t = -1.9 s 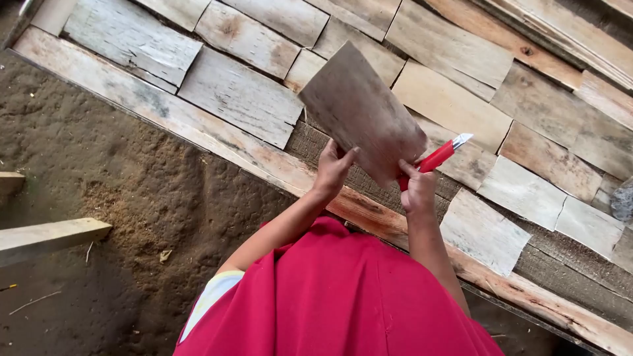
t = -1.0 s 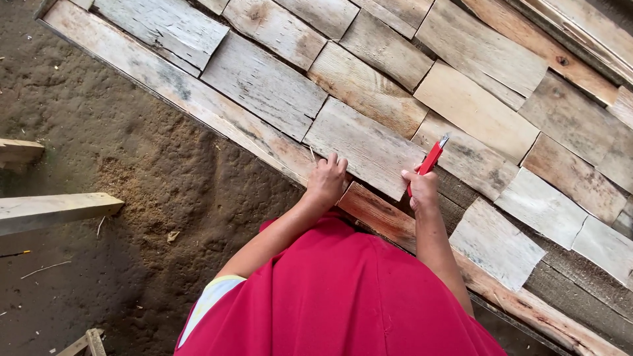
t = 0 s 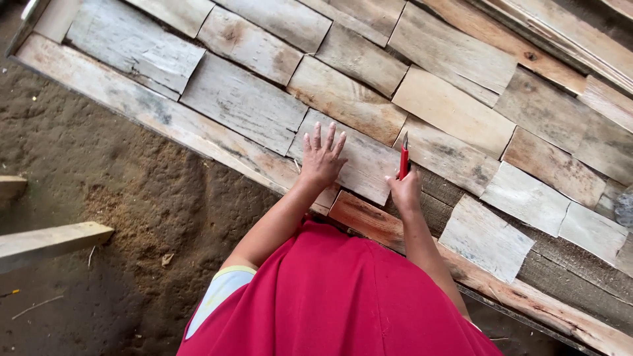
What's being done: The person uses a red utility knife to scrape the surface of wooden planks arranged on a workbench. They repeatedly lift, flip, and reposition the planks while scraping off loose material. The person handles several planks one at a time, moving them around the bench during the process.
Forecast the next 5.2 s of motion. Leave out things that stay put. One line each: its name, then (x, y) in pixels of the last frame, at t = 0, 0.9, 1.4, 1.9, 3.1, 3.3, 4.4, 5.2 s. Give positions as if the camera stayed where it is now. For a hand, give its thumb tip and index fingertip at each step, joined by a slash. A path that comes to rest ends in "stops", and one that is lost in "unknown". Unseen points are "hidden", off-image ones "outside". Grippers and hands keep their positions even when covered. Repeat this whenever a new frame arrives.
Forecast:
red utility knife: (405, 161) (387, 178) (359, 196) (357, 197) (524, 251) (533, 247) (487, 217) (494, 220)
short whitish veneer sheet: (486, 238) (486, 238) (486, 238) (486, 238) (486, 240) (480, 234) (443, 208) (445, 206)
left hand: (346, 161)/(343, 136) (350, 160)/(347, 134) (352, 164)/(348, 138) (355, 177)/(353, 150) (440, 227)/(438, 216) (432, 218)/(428, 206) (441, 241)/(441, 212) (446, 227)/(446, 198)
right hand: (384, 182)/(397, 180) (372, 196)/(388, 189) (354, 213)/(365, 202) (353, 212)/(366, 201) (509, 263)/(519, 263) (511, 255)/(514, 255) (466, 230)/(474, 229) (471, 230)/(478, 230)

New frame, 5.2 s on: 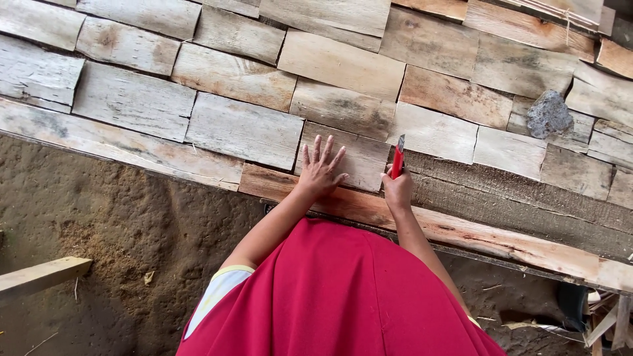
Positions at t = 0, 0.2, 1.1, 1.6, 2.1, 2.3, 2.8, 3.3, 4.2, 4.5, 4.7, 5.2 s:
red utility knife: (398, 160) (392, 162) (405, 157) (427, 158) (493, 175) (500, 183) (511, 193) (497, 236) outside outside outside outside
short whitish veneer sheet: (343, 156) (342, 157) (344, 158) (357, 157) (419, 172) (430, 182) (435, 185) stops
left hand: (348, 176)/(344, 149) (347, 174)/(344, 146) (348, 175)/(345, 146) (355, 164)/(352, 136) (377, 168)/(379, 142) (393, 181)/(399, 155) (412, 186)/(418, 162) (482, 234)/(501, 225) outside outside outside outside
right hand: (380, 175)/(387, 173) (377, 177)/(384, 174) (379, 171)/(389, 170) (397, 164)/(411, 164) (462, 184)/(478, 182) (475, 194)/(485, 192) (494, 198)/(495, 199) (488, 236)/(490, 238) outside outside outside outside

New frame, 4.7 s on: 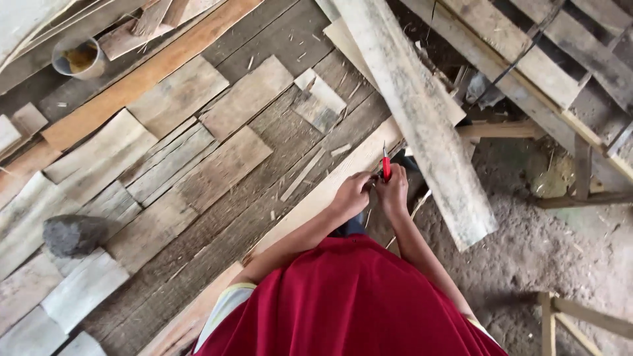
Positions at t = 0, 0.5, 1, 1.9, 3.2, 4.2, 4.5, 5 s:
red utility knife: (387, 168) (414, 142) (465, 122) (491, 84) (381, 111) (316, 101) (340, 64) (350, 81)
long mottled pale plank: (417, 114) (425, 70) (418, 57) (449, 28) (377, 3) stops
cream-colored veneer sheet: (354, 48) (354, 48) (354, 48) (368, 61) (266, 156) (251, 194) (255, 186) (296, 136)
small dark-stained veneer scrap: (315, 112) (315, 112) (315, 112) (315, 112) (315, 112) (312, 106) (328, 71) (332, 94)
left hand: (366, 188)/(376, 175) (410, 122)/(408, 113) (408, 112)/(400, 111) (369, 93)/(364, 88) (301, 189)/(296, 182) (279, 203)/(280, 201) (286, 195)/(285, 193) (327, 143)/(331, 145)
right hand: (380, 179)/(387, 175) (421, 150)/(425, 134) (452, 128)/(462, 134) (472, 86)/(476, 92) (359, 129)/(371, 123) (323, 117)/(325, 99) (342, 80)/(342, 70) (339, 104)/(345, 94)

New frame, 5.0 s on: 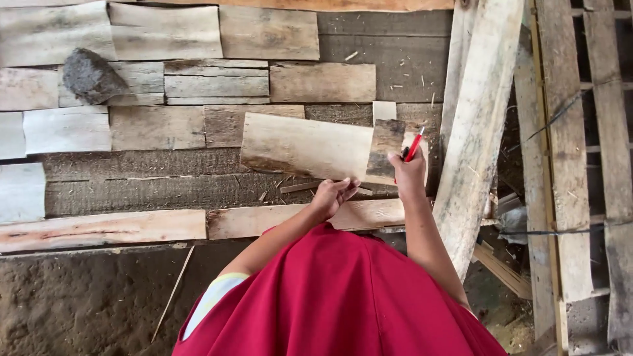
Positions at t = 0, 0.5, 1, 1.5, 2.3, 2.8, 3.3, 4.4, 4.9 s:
red utility knife: (412, 148) (452, 127) (381, 128) (418, 117) (378, 150) (364, 169) (357, 165) (369, 148) (349, 133)
cream-colored veneer sheet: (331, 149) (348, 154) (321, 171) (320, 165) (356, 147) stops
small dark-stained veneer scrap: (389, 147) (425, 118) (426, 100) stops
small pale veneer strip: (385, 112) (385, 112) (385, 112) (398, 110) (349, 154) (343, 148) (337, 147) (335, 147) (332, 145)
left hand: (351, 178)/(353, 181) (370, 180)/(369, 182) (342, 195)/(343, 196) (336, 194)/(338, 191) (346, 164)/(338, 153) (343, 167)/(344, 143) (340, 164)/(340, 141) (334, 171)/(337, 142) (335, 172)/(335, 142)
right hand: (388, 159)/(399, 154) (425, 129)/(436, 132) (379, 142)/(399, 129) (408, 123)/(416, 116) (365, 165)/(365, 157) (353, 179)/(362, 173) (345, 175)/(350, 169) (365, 154)/(366, 156) (345, 142)/(353, 127)

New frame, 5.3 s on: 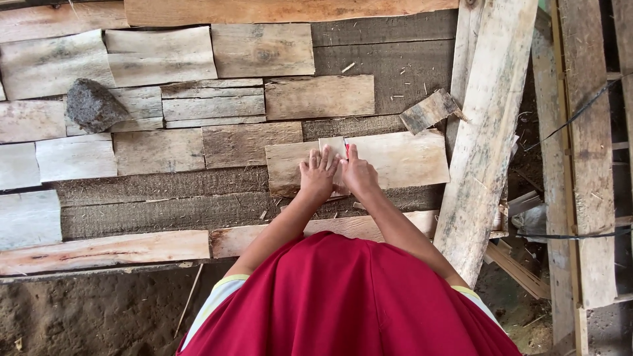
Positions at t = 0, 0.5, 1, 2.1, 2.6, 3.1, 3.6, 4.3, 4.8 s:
red utility knife: (348, 152) (349, 172) (352, 194) (351, 153) (347, 153) (349, 174) (353, 204) (346, 152) (346, 160)
right hand: (345, 159)/(354, 146) (344, 181)/(355, 168) (347, 207)/(358, 192) (344, 165)/(352, 143) (342, 161)/(347, 140) (346, 186)/(352, 167) (351, 220)/(355, 199) (342, 162)/(350, 141) (341, 169)/(348, 150)

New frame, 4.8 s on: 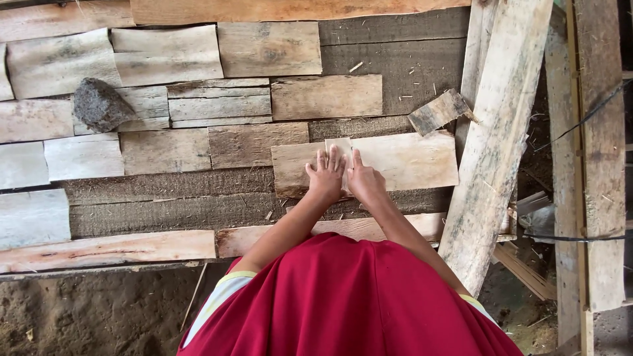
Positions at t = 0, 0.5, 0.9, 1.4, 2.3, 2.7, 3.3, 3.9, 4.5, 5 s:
red utility knife: (353, 161) (357, 190) (358, 200) (403, 207) (447, 186) (414, 174) (391, 174) (265, 214) (166, 213) (54, 221)
cream-colored veneer sheet: (365, 164) (365, 164) (365, 164) (365, 164) (415, 155) (361, 166) (315, 173) (194, 188) (103, 200) outside
left hand: (345, 196)/(344, 160) (344, 194)/(344, 159) (345, 196)/(343, 160) (343, 195)/(342, 159) (328, 165)/(337, 157) (332, 154)/(335, 146) (307, 181)/(308, 163) (222, 260)/(211, 224) (136, 255)/(127, 218) (4, 266)/outside
right hand: (348, 171)/(355, 152) (355, 206)/(363, 187) (354, 219)/(360, 199) (388, 202)/(392, 203) (419, 185)/(431, 181) (400, 177)/(410, 171) (368, 184)/(379, 176) (247, 218)/(256, 213) (149, 224)/(157, 218) (42, 233)/(48, 223)

